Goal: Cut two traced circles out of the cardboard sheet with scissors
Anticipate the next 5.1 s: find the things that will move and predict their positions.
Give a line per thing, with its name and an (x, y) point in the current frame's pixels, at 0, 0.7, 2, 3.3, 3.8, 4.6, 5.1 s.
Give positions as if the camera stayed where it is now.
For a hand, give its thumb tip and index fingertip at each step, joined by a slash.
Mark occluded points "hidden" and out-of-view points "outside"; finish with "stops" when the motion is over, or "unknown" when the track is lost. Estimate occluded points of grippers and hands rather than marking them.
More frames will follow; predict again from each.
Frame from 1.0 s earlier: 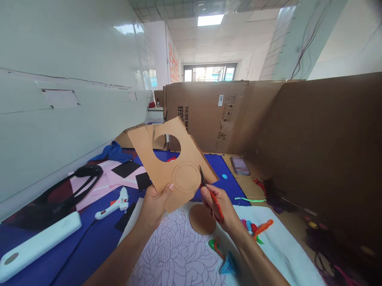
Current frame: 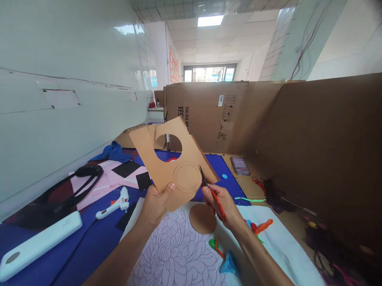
brown cardboard sheet with round hole: (172, 164) (173, 164) (173, 165) (173, 166) (179, 165) (180, 169) (161, 155)
red-handled scissors: (213, 195) (213, 196) (214, 195) (213, 196) (212, 194) (201, 199) (210, 190)
left hand: (177, 182)/(177, 175) (176, 182)/(176, 174) (177, 183)/(177, 176) (176, 181)/(175, 173) (178, 194)/(188, 177) (185, 176)/(187, 176) (170, 171)/(166, 165)
right hand: (199, 188)/(206, 201) (200, 188)/(206, 201) (202, 187)/(204, 203) (199, 187)/(204, 203) (201, 184)/(200, 197) (190, 189)/(192, 199) (195, 175)/(194, 184)

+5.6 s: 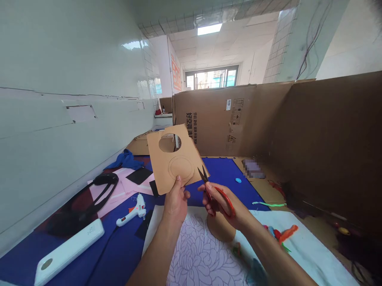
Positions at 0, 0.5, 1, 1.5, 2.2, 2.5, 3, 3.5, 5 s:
brown cardboard sheet with round hole: (174, 158) (177, 156) (182, 157) stops
left hand: (183, 174)/(180, 170) (182, 174)/(181, 167) (189, 176)/(195, 174) (190, 178)/(192, 170) (193, 177)/(195, 172) (194, 178)/(194, 171) (193, 178)/(193, 172) (193, 178)/(193, 173) (190, 179)/(189, 170)
right hand: (206, 183)/(199, 193) (207, 186)/(199, 199) (209, 182)/(202, 194) (209, 182)/(200, 193) (210, 183)/(201, 193) (209, 184)/(202, 194) (207, 184)/(202, 195) (206, 184)/(205, 198) (210, 183)/(201, 195)

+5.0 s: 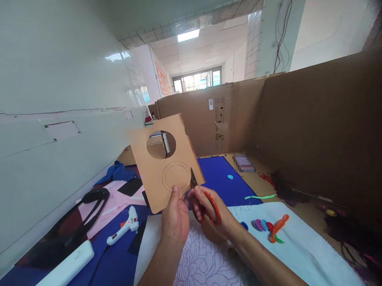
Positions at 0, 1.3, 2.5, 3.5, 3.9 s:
right hand: (195, 186)/(189, 199) (193, 187)/(188, 199) (188, 190)/(189, 202) stops

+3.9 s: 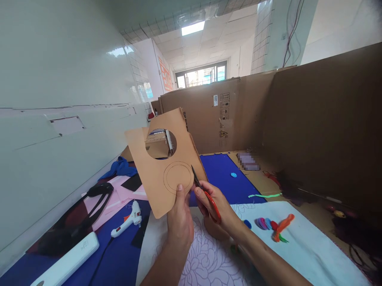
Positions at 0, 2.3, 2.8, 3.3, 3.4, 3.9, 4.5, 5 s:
right hand: (194, 187)/(193, 195) (193, 186)/(198, 196) (193, 187)/(201, 197) (194, 187)/(200, 196) (195, 187)/(197, 193) (193, 187)/(196, 193) (200, 185)/(200, 194) (199, 187)/(200, 195)

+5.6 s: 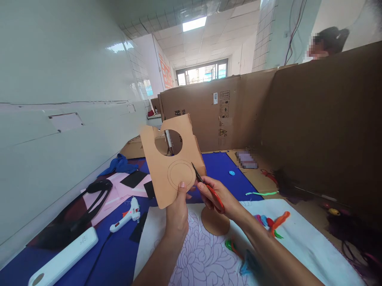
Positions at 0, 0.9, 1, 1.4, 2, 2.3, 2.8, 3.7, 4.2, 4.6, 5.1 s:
red-handled scissors: (207, 188) (206, 188) (206, 189) (206, 189) (206, 188) (204, 191) stops
right hand: (196, 182)/(197, 192) (195, 182)/(197, 191) (195, 183)/(195, 191) (195, 183)/(194, 191) (195, 183)/(197, 191) (192, 184)/(194, 193) (190, 186)/(191, 197) stops

